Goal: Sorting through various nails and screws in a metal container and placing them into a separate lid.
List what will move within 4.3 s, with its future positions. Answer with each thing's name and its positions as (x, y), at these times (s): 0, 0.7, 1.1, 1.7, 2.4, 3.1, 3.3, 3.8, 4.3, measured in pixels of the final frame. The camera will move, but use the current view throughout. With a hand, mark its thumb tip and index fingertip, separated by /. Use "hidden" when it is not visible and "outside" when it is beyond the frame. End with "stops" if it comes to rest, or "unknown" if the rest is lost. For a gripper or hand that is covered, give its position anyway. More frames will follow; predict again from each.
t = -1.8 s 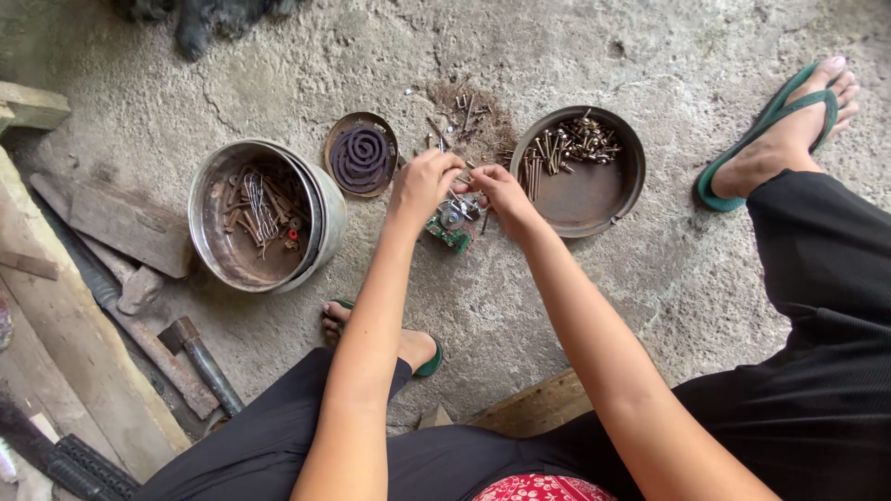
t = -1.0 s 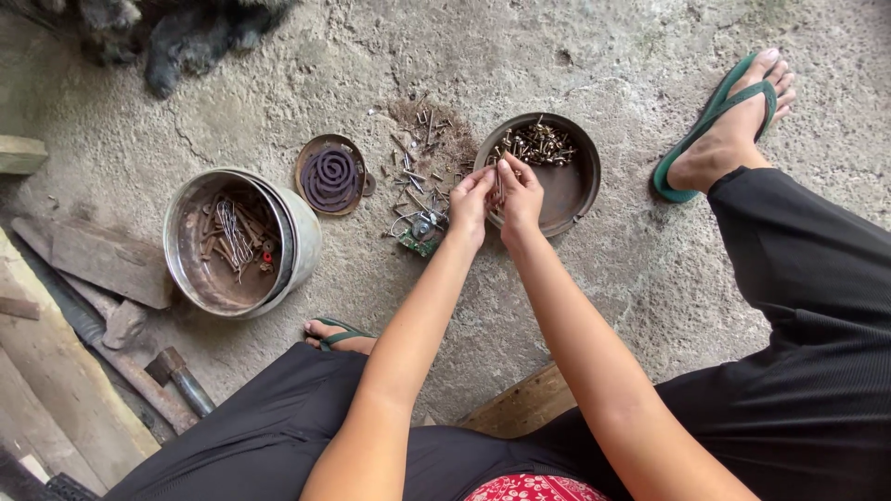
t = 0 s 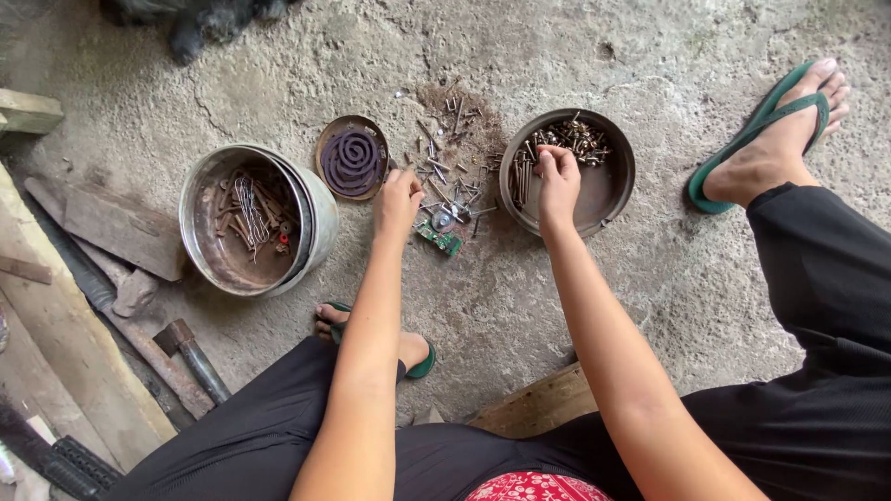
small bunch of rusty screws: hidden (504, 171) (525, 166) (553, 157) hidden hidden hidden hidden hidden
short brass screw: hidden hidden hidden hidden (478, 142) (564, 177) (570, 176) (607, 152) hidden
left hand: (421, 194)/(413, 189) (414, 152)/(410, 149) (413, 160)/(409, 156) (420, 140)/(412, 138) (467, 141)/(472, 134) (428, 139)/(430, 132) (428, 142)/(425, 141) (428, 145)/(427, 143) (443, 159)/(440, 154)
right hand: (544, 152)/(539, 148) (527, 161)/(498, 139) (529, 165)/(519, 139) (545, 153)/(548, 136) (515, 147)/(500, 136) (577, 162)/(560, 162) (590, 166)/(580, 156) (620, 151)/(622, 132) (522, 187)/(509, 193)

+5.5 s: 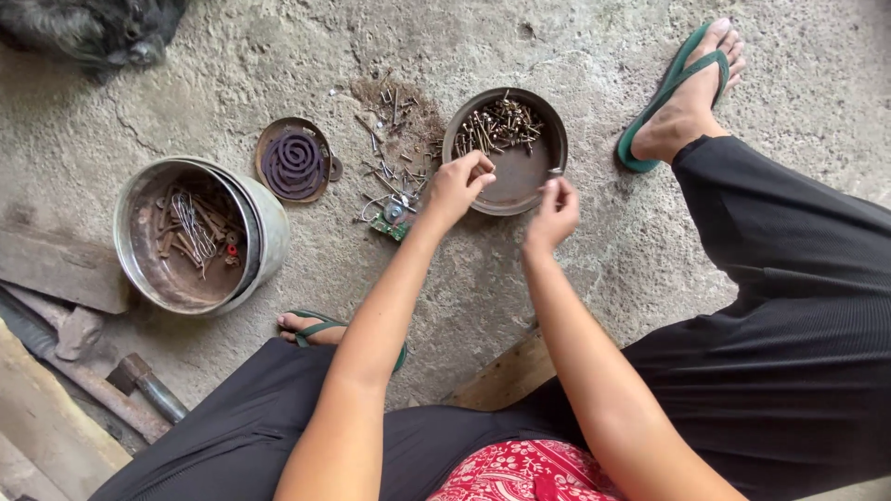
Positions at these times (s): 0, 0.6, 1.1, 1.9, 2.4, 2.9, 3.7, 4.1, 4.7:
silver bolt: hidden (503, 191) (485, 212) stops
silver roofing nails: hidden hidden hidden (469, 177) (453, 182) (516, 161) (507, 185) stops
left hand: (491, 175)/(488, 170) (490, 186)/(496, 184) (415, 161)/(421, 157) (415, 190)/(412, 187) (448, 186)/(450, 189) (464, 177)/(454, 171) (509, 131)/(510, 108) (507, 138)/(524, 132) (423, 131)/(425, 121)
right hand: (546, 179)/(547, 178) (580, 179)/(583, 173) (525, 174)/(526, 171) (462, 188)/(457, 178) (454, 192)/(454, 183) (517, 179)/(517, 166) (534, 179)/(534, 169) (563, 171)/(572, 160) (492, 191)/(524, 183)

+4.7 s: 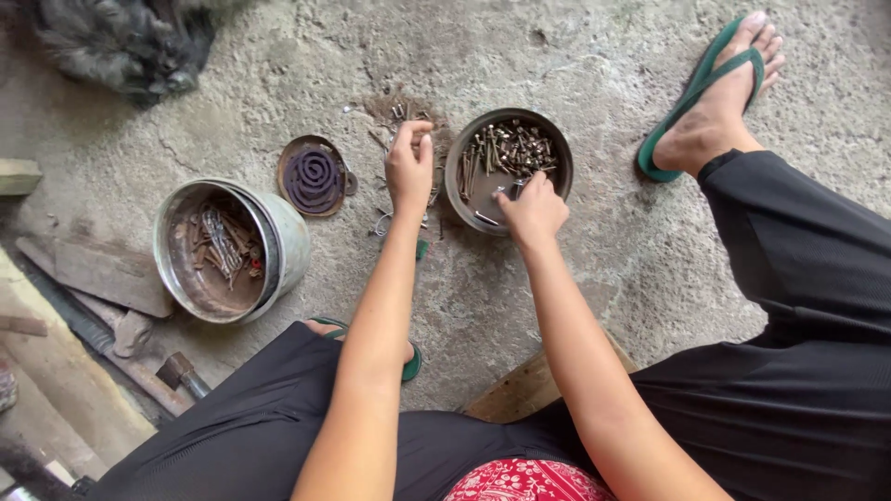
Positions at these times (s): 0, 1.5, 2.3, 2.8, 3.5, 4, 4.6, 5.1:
small square metal plate: hidden hidden hidden (416, 186) (494, 200) (450, 160) stops
left hand: (426, 135)/(428, 126) (373, 161)/(379, 156) (395, 178)/(399, 170) (425, 178)/(426, 175) (374, 175)/(378, 170) (371, 192)/(374, 186) (419, 181)/(418, 178) (488, 191)/(485, 184)
right hand: (500, 194)/(533, 185) (507, 192)/(511, 188) (474, 173)/(479, 163) (450, 185)/(452, 171) (503, 201)/(517, 195) (465, 181)/(468, 169) (473, 205)/(477, 193) (507, 205)/(517, 203)

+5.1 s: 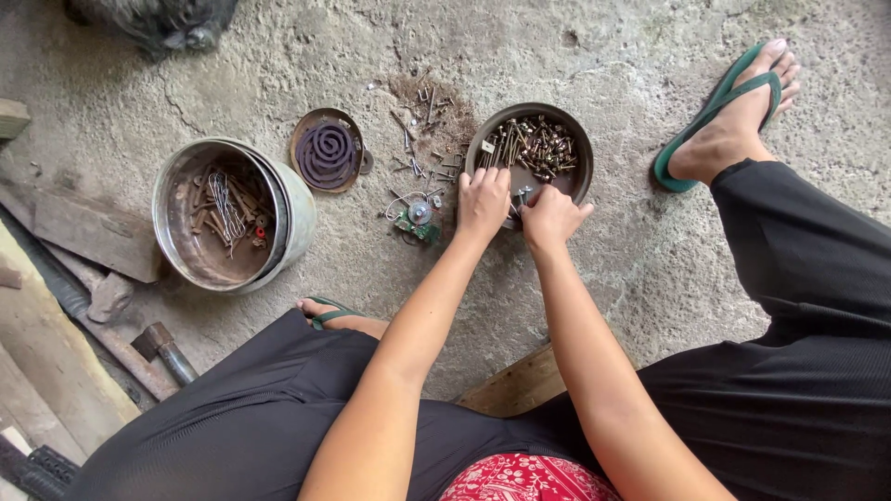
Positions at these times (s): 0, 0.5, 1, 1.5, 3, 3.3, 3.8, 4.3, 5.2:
silver roofing nails: (521, 198) (531, 197) (543, 196) stops
left hand: (508, 186)/(506, 179) (428, 161)/(427, 164) (444, 179)/(440, 179) (436, 171)/(432, 173) (466, 181)/(459, 179) (502, 172)/(497, 172) (498, 174)/(496, 164) (476, 149)/(476, 146) (468, 167)/(463, 170)
right hand: (525, 203)/(535, 202) (482, 204)/(499, 204) (477, 183)/(484, 182) (488, 187)/(476, 193) (530, 164)/(513, 144) (528, 158)/(505, 137) (515, 158)/(500, 158) (529, 152)/(505, 137) (516, 156)/(494, 145)

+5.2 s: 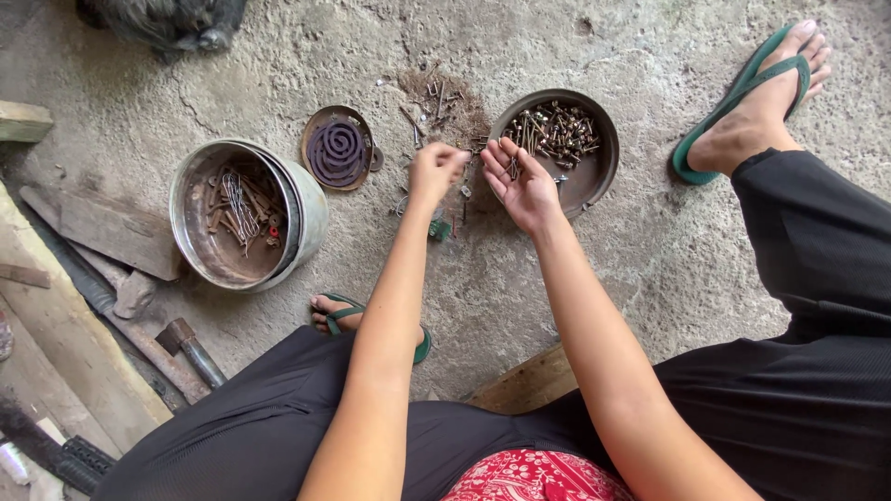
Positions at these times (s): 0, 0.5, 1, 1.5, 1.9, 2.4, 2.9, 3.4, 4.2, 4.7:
handful of silver screws: (514, 168) (527, 176) (533, 176) (527, 167) (602, 170) (551, 179) (523, 196) (518, 189) stops
left hand: (476, 161)/(472, 165) (448, 159)/(443, 162) (466, 159)/(467, 158) (513, 167)/(509, 166) (486, 152)/(488, 158) (500, 133)/(518, 146) (423, 155)/(422, 156) (470, 170)/(465, 171) (408, 153)/(403, 158) (417, 144)/(417, 147)
right hand: (525, 150)/(502, 139) (536, 159)/(524, 153) (544, 159)/(534, 152) (542, 152)/(524, 141) (618, 156)/(603, 143) (565, 161)/(539, 156) (537, 166)/(520, 162) (483, 220)/(478, 224) (432, 182)/(438, 176) (436, 167)/(436, 157)

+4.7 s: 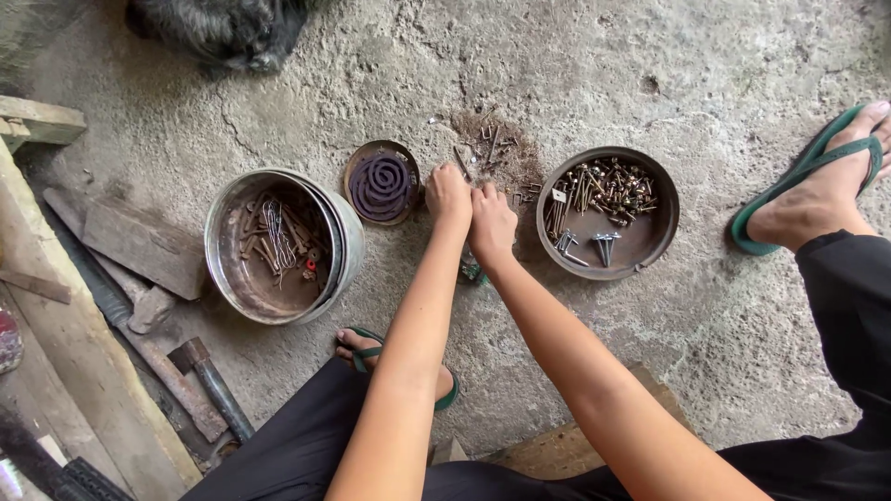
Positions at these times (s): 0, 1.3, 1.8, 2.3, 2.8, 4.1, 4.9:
green circuit board: (471, 270) (471, 270) (471, 270) (491, 279) (604, 235) (693, 245) (667, 260)
round silver metal disc: (541, 319) (541, 319) (541, 319) (541, 319) (541, 319) (693, 256) hidden
left hand: (453, 177)/(453, 180) (562, 220)/(555, 223) (473, 280)/(459, 239) (476, 261)/(473, 247) (507, 194)/(509, 193) (606, 220)/(604, 215) (619, 230)/(620, 227)
right hand: (474, 206)/(475, 195) (582, 224)/(582, 230) (545, 230)/(538, 226) (478, 285)/(490, 251) (583, 224)/(581, 214) (654, 240)/(676, 231) (662, 239)/(676, 244)

